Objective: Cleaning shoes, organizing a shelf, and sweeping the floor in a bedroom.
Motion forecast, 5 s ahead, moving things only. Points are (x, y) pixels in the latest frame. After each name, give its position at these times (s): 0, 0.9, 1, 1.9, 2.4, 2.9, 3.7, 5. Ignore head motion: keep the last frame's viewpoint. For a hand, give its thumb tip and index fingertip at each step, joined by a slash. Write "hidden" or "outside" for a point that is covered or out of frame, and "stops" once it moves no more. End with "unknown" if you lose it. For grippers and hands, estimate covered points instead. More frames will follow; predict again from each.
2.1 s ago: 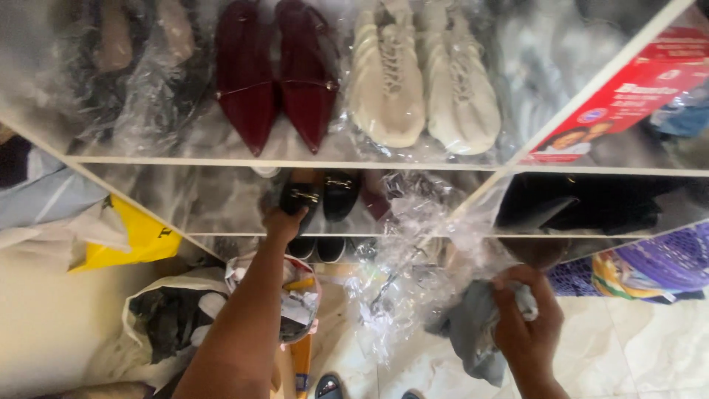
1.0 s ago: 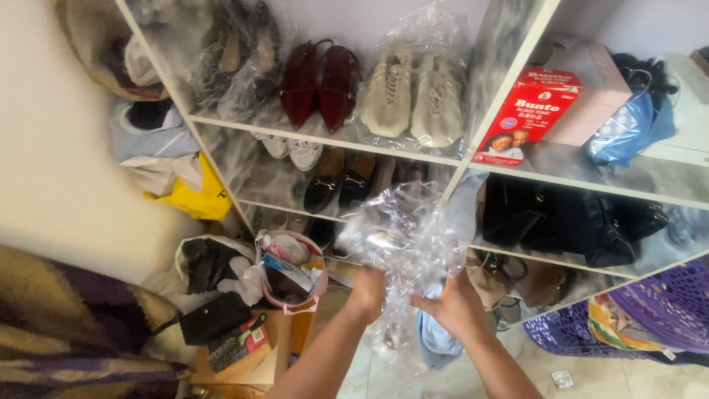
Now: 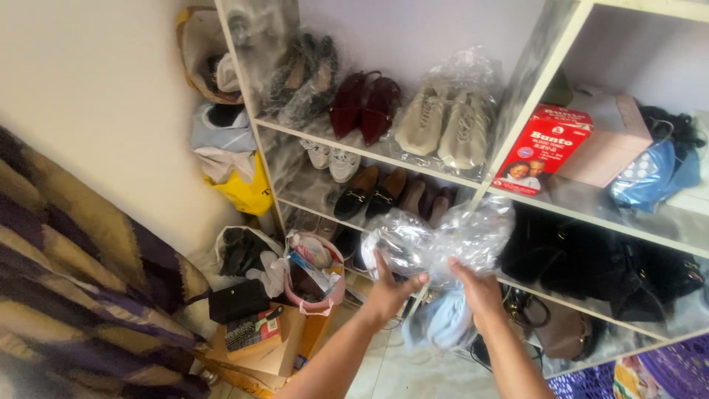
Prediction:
clear plastic bag: (438, 244) (354, 242) (344, 242) (324, 211) (326, 240) (324, 239) (323, 226) (328, 209)
light blue cloth: (443, 319) (414, 313) (409, 308) (355, 277) (347, 282) (343, 281) (352, 283) (379, 228)
black loafer with gold buckle: (356, 194) (356, 194) (356, 194) (356, 194) (356, 194) (356, 194) (356, 194) (377, 175)
black loafer with gold buckle: (385, 194) (385, 194) (385, 194) (385, 194) (385, 194) (385, 194) (385, 194) (397, 179)
left hand: (425, 278)/(369, 251) (358, 256)/(353, 247) (344, 256)/(338, 250) (328, 228)/(330, 229) (331, 246)/(334, 240) (336, 251)/(344, 238) (318, 250)/(333, 236) (377, 204)/(377, 184)
right hand: (457, 263)/(471, 284) (394, 274)/(402, 272) (392, 267)/(401, 268) (348, 255)/(358, 258) (354, 259)/(354, 260) (349, 259)/(350, 256) (350, 261)/(361, 249) (386, 206)/(395, 192)

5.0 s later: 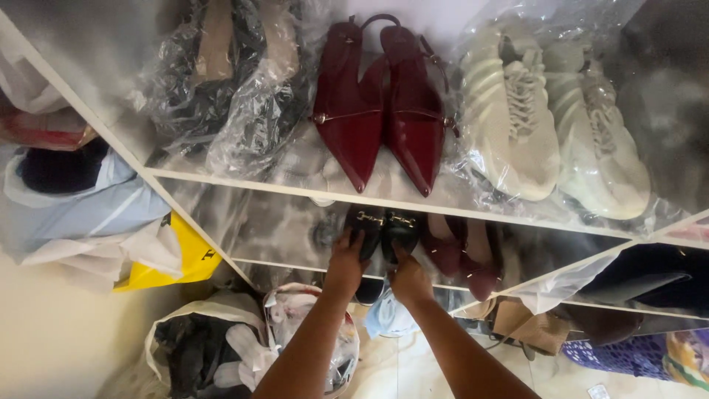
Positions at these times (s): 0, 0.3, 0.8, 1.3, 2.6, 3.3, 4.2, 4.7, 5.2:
light blue cloth: (390, 316) (394, 321) (313, 254) (297, 252) (510, 360) (602, 254) outside outside outside
left hand: (369, 263)/(361, 231) (379, 260)/(365, 228) (306, 222)/(279, 200) (314, 279)/(318, 274) (521, 346)/(522, 336) (651, 334)/(641, 281) outside outside outside
right hand: (388, 269)/(395, 239) (407, 272)/(408, 256) (324, 267)/(336, 235) (364, 305)/(369, 280) (520, 383)/(546, 317) (630, 267)/(625, 227) outside outside outside

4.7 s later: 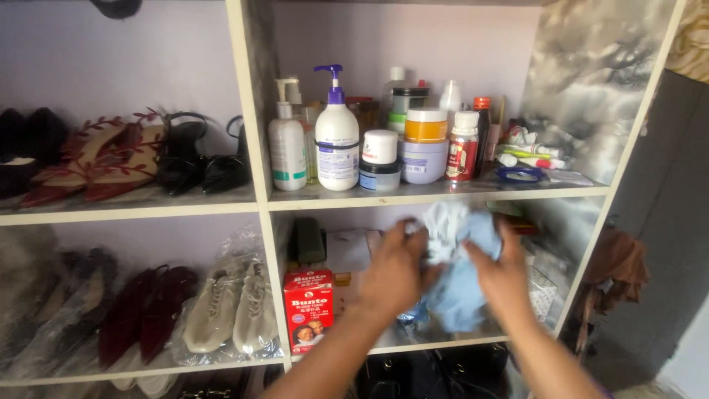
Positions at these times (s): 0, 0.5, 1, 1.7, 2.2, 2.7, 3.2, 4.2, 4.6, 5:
light blue cloth: (456, 264) (447, 227) (593, 208) (581, 224) (563, 208) (575, 195) (644, 153) (605, 234) (580, 329) (526, 330)
small round dark blue item: (520, 174) (520, 174) (520, 174) (568, 189) (578, 165) (568, 173) (589, 173) stops
left hand: (441, 270)/(425, 239) (401, 231)/(400, 198) (445, 210)/(441, 183) (549, 203)/(545, 190) (536, 178)/(533, 169) (530, 174)/(530, 168) (541, 190)/(534, 173) (542, 177)/(542, 162) (545, 177)/(547, 159) (521, 236)/(530, 214)
right hand: (468, 244)/(485, 223) (449, 235)/(445, 199) (602, 208)/(610, 180) (587, 188)/(585, 167) (553, 186)/(549, 166) (577, 205)/(579, 176) (661, 159)/(671, 130) (616, 244)/(644, 221) (590, 313)/(603, 288) (536, 328)/(536, 301)

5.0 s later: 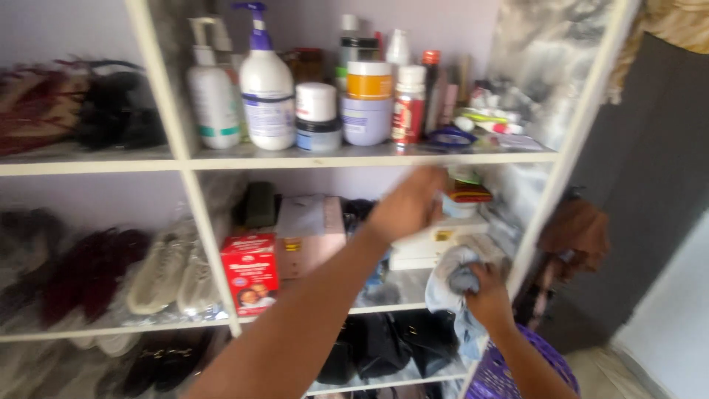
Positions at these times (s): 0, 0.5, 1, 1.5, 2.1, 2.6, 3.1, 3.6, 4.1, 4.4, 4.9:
light blue cloth: (456, 294) (366, 299) (329, 307) (147, 184) (151, 192) (151, 159) (186, 193) (124, 229) (95, 221) (88, 225) (65, 233)
left hand: (437, 201)/(444, 177) (327, 332)/(330, 302) (266, 279)/(273, 259) (93, 119)/(82, 103) (113, 125)/(117, 113) (103, 124)/(112, 104) (95, 123)/(108, 111) (100, 128)/(111, 118) (88, 126)/(89, 109) (56, 154)/(58, 139) (59, 229)/(29, 166)
right hand: (466, 291)/(467, 264) (373, 311)/(363, 283) (342, 301)/(327, 279) (188, 201)/(141, 163) (149, 187)/(143, 152) (129, 158)/(128, 120) (182, 174)/(176, 134) (154, 243)/(111, 215) (116, 244)/(73, 214) (109, 245)/(63, 213) (71, 191)/(65, 151)

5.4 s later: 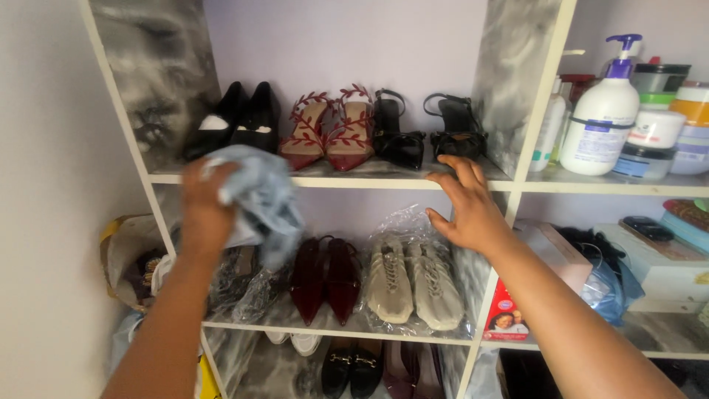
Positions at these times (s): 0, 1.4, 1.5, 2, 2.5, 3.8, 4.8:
light blue cloth: (260, 202) outside outside outside outside outside hidden
left hand: (235, 200)/(247, 169) outside outside outside outside outside outside
right hand: (428, 212)/(430, 179) outside outside outside outside unknown

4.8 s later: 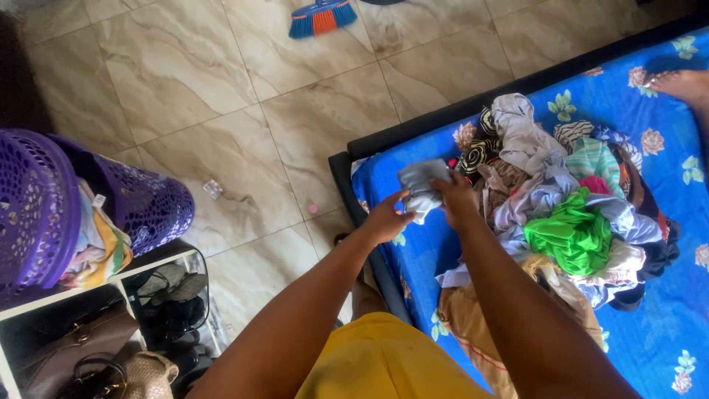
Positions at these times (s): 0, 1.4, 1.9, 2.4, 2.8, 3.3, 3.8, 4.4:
broom with blue and orange head: (322, 16) (322, 16) (322, 16) outside outside outside outside outside
left hand: (417, 215)/(407, 188) outside outside outside outside outside outside outside
right hand: (431, 181)/(444, 170) outside outside outside outside outside outside outside

